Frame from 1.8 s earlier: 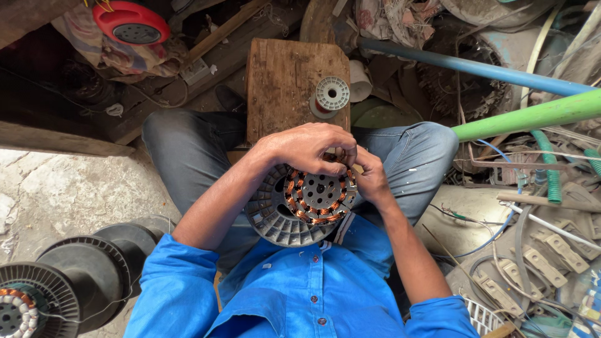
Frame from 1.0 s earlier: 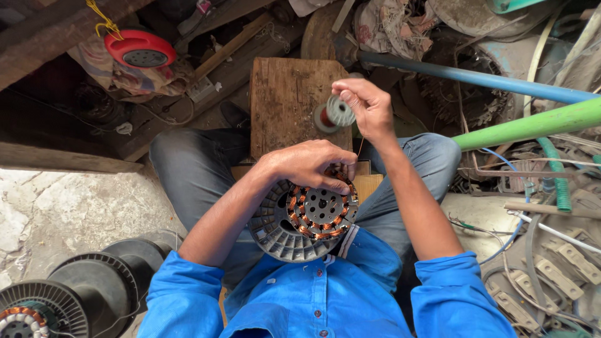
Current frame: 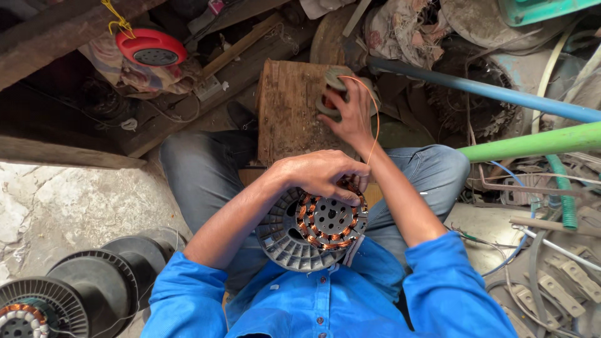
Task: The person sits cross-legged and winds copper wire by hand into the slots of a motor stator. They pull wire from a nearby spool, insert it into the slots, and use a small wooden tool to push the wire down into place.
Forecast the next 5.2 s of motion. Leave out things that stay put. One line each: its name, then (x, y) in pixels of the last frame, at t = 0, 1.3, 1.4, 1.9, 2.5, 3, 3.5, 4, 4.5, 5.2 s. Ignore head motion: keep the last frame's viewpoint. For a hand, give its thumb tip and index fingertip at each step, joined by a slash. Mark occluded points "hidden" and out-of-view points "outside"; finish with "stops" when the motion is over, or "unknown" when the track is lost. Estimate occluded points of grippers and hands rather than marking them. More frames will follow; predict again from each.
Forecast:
small grey spool of copper wire: (334, 92) (339, 109) (339, 103) (328, 104) stops
strand of copper wire: (377, 122) (418, 86) (432, 87) (407, 98) (392, 129) (410, 127) (421, 119) (415, 115) (394, 128) (400, 134)
left hand: (357, 205)/(357, 191) (354, 202)/(354, 186) (355, 202)/(354, 186) (354, 201)/(354, 187) (348, 200)/(350, 186) (356, 201)/(356, 189) (359, 201)/(360, 189) (351, 206)/(363, 173) (352, 213)/(365, 188) (352, 210)/(364, 193)
right hand: (307, 108)/(311, 71) (342, 34)/(344, 35) (351, 36)/(354, 35) (429, 94)/(429, 90) (354, 185)/(350, 176) (367, 212)/(368, 206) (376, 214)/(374, 210) (361, 192)/(364, 184) (363, 183)/(357, 183) (370, 212)/(366, 206)

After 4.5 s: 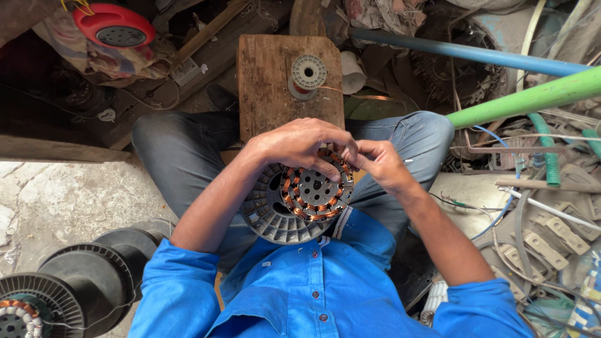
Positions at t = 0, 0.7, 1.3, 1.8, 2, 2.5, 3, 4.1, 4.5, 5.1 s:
strand of copper wire: (377, 98) (383, 103) (385, 97) (364, 108) (363, 111) (365, 122) (371, 112) (356, 133) (363, 135) (347, 143)
left hand: (337, 185)/(350, 159) (338, 183)/(350, 166) (338, 183)/(352, 160) (337, 183)/(351, 136) (337, 184)/(345, 153) (337, 184)/(345, 161) (338, 184)/(345, 163) (340, 184)/(344, 162) (340, 182)/(355, 167) (338, 184)/(362, 123)
right hand: (349, 156)/(343, 157) (357, 184)/(353, 179) (352, 177)/(350, 172) (349, 161)/(345, 157) (349, 156)/(345, 156) (352, 181)/(348, 176) (361, 186)/(361, 182) (357, 186)/(351, 180) (366, 185)/(363, 177) (349, 161)/(351, 153)

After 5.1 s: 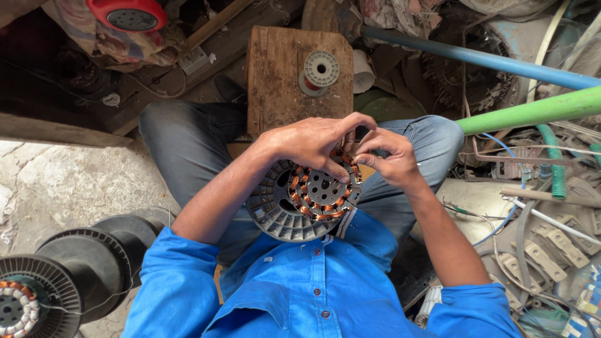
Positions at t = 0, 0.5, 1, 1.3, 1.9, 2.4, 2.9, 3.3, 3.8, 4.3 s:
strand of copper wire: (355, 143) (362, 134) (369, 125) (368, 122) (361, 135) (356, 144) (363, 137) (361, 140) (350, 161) (344, 110)
left hand: (344, 184)/(373, 124) (342, 185)/(351, 161) (348, 183)/(352, 165) (348, 184)/(353, 163) (345, 184)/(349, 145) (346, 182)/(352, 159) (348, 180)/(350, 161) (348, 178)/(348, 161) (345, 180)/(356, 141) (344, 181)/(348, 141)
right hand: (356, 162)/(358, 154) (346, 171)/(341, 163) (369, 185)/(367, 177) (365, 182)/(365, 178) (352, 160)/(348, 154) (355, 178)/(351, 170) (366, 185)/(369, 178) (365, 189)/(369, 181) (351, 165)/(355, 157) (352, 158)/(357, 150)

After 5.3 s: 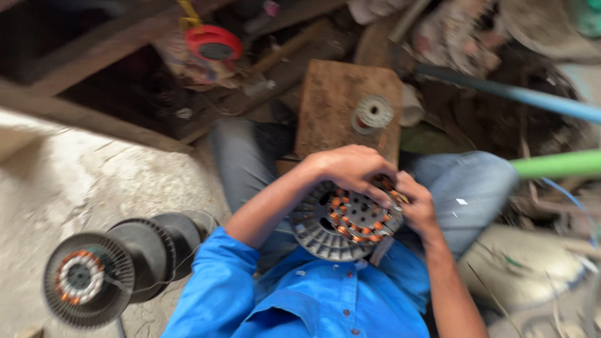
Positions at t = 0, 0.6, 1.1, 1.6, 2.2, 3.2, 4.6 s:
left hand: (386, 208)/(390, 185) (197, 30)/outside unknown
right hand: (392, 200)/(392, 192) (384, 194)/(380, 182) (380, 194)/(377, 180) (379, 195)/(376, 180) (380, 193)/(376, 183) (420, 181)/(419, 170) outside

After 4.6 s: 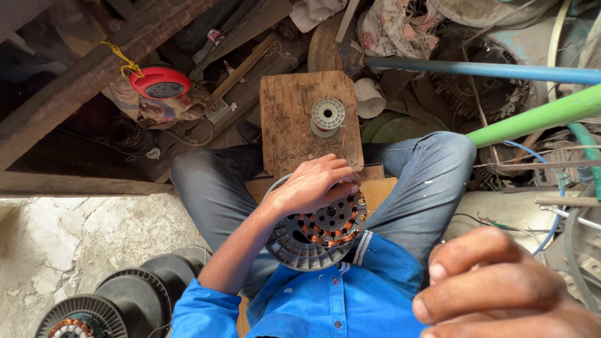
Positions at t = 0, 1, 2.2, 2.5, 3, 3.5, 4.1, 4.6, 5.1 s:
strand of copper wire: (343, 141) hidden hidden hidden (365, 138) (289, 100) (273, 118) (291, 97) (342, 133)
left hand: (353, 192)/(354, 184) (358, 192)/(358, 184) (356, 191)/(357, 183) (357, 191)/(356, 183) (358, 191)/(356, 183) (357, 190)/(357, 184) (352, 193)/(353, 184) (359, 193)/(359, 180) (347, 173)/(341, 162)
right hand: outside/(450, 326) (381, 258)/(387, 250) (324, 97)/(321, 86) (341, 96)/(338, 87) (340, 117)/(343, 85) (397, 99)/(406, 80) (373, 187)/(359, 162) (378, 188)/(368, 163) (370, 203)/(363, 194)

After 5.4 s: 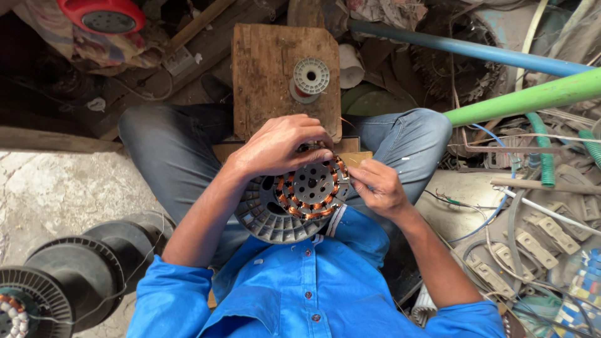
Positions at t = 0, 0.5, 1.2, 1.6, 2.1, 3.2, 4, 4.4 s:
strand of copper wire: (346, 121) (356, 112) (368, 107) (358, 119) (359, 116) (360, 101) (350, 122) (357, 120)
right hand: (352, 180)/(348, 170) (359, 183)/(358, 176) (345, 150)/(349, 146) (348, 156)/(346, 158) (352, 178)/(347, 173) (349, 159)/(348, 152) (353, 181)/(349, 174) (363, 182)/(360, 176)

